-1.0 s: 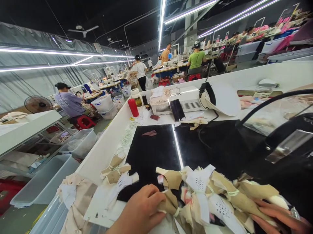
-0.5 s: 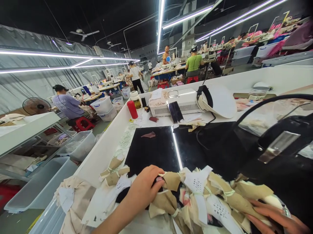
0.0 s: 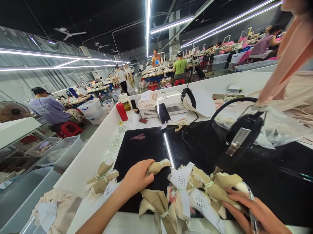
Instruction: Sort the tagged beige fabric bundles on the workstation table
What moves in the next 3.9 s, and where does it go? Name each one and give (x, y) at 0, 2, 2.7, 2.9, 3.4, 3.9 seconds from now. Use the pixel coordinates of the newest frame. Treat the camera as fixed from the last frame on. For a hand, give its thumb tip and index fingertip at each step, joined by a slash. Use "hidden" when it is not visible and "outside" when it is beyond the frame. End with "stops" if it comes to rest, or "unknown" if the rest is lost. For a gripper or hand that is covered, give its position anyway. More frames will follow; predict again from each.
slim beige bundle with pink marks: (157, 167) (137, 174) (150, 187) (150, 187) (152, 181) (152, 174)
short beige bundle with pink stain: (197, 179) (197, 179) (187, 186) (193, 183) (182, 177) (184, 178)
beige bundle with white tag: (198, 203) hidden (182, 206) (180, 204) (190, 200) (192, 202)
small tied beige bundle: (218, 193) (219, 186) (219, 186) (219, 186) hidden hidden
white paper tag: (181, 177) (181, 177) (173, 160) stops
silver pen: (252, 211) hidden (201, 198) (195, 217) (236, 206) (232, 201)
left hand: (151, 175)/(156, 164) (135, 175)/(141, 191) (144, 193)/(145, 188) (145, 193)/(146, 187) (146, 188)/(146, 180) (147, 181)/(147, 174)

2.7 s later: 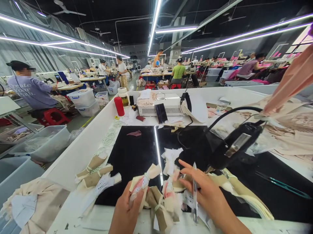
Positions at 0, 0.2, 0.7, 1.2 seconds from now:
slim beige bundle with pink marks: (144, 182) (144, 182) (147, 176) (147, 170)
short beige bundle with pink stain: (182, 182) (188, 179) (178, 173) (179, 175)
beige bundle with white tag: (176, 200) (174, 198) (185, 195) (185, 197)
silver pen: (195, 193) (188, 210) (227, 201) (221, 197)
left hand: (141, 187)/(140, 182) (141, 187)/(141, 182) (143, 182)/(141, 175) (145, 175)/(144, 169)
right hand: (183, 178)/(179, 177) (179, 212)/(170, 197) (201, 174)/(198, 177) (200, 177)/(196, 173)

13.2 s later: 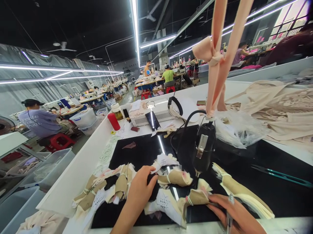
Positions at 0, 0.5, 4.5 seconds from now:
beige bundle with white tag: (165, 203) (169, 204) (142, 208)
left hand: (155, 176)/(156, 172) (159, 200)/(161, 193) (142, 230)/(143, 220)

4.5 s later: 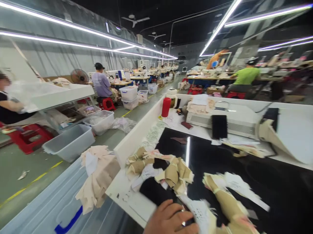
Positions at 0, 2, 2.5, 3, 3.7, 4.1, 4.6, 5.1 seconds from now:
slim beige bundle with pink marks: (157, 156) (160, 155) (155, 145) (154, 143) (157, 149) (157, 149) (157, 149) hidden
thick tied beige bundle: (176, 174) (176, 174) (176, 174) (176, 174) (177, 166) (177, 165) (170, 157) (158, 145)
short beige bundle with pink stain: (223, 195) (223, 195) (223, 195) (223, 195) (223, 195) (204, 179) (188, 163) (171, 150)
beige bundle with white tag: (200, 215) (192, 202) (192, 202) (192, 202) hidden hidden hidden hidden
small tied beige bundle: hidden hidden hidden (215, 216) (215, 214) (210, 204) (191, 181) hidden
long beige bundle: hidden hidden hidden (242, 220) (237, 218) (221, 203) hidden hidden
white paper tag: (242, 189) (242, 189) (242, 189) (242, 189) (235, 182) (217, 175) (197, 161) (175, 142)
silver pen: hidden hidden hidden outside (249, 229) (228, 212) (204, 188) (180, 161)
left hand: outside/(198, 227) (156, 160)/(161, 155) (160, 143)/(162, 147) (158, 144)/(157, 141) (186, 199)/(205, 195) (190, 205)/(202, 193) (189, 200)/(192, 176) (172, 164)/(174, 155)

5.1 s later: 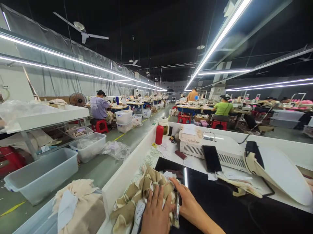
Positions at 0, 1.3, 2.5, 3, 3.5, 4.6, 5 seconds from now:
thick tied beige bundle: (153, 179) (145, 176) hidden hidden hidden hidden hidden
silver pen: (178, 203) (162, 171) hidden (134, 186) stops
clear bin lid with blue handle: (39, 222) (39, 222) (39, 222) outside outside outside outside
large peach fabric stack with tag: (76, 205) (76, 205) (76, 205) (76, 205) (76, 205) outside (56, 231)
right hand: (170, 204)/(170, 179) (155, 169)/(156, 161) unknown

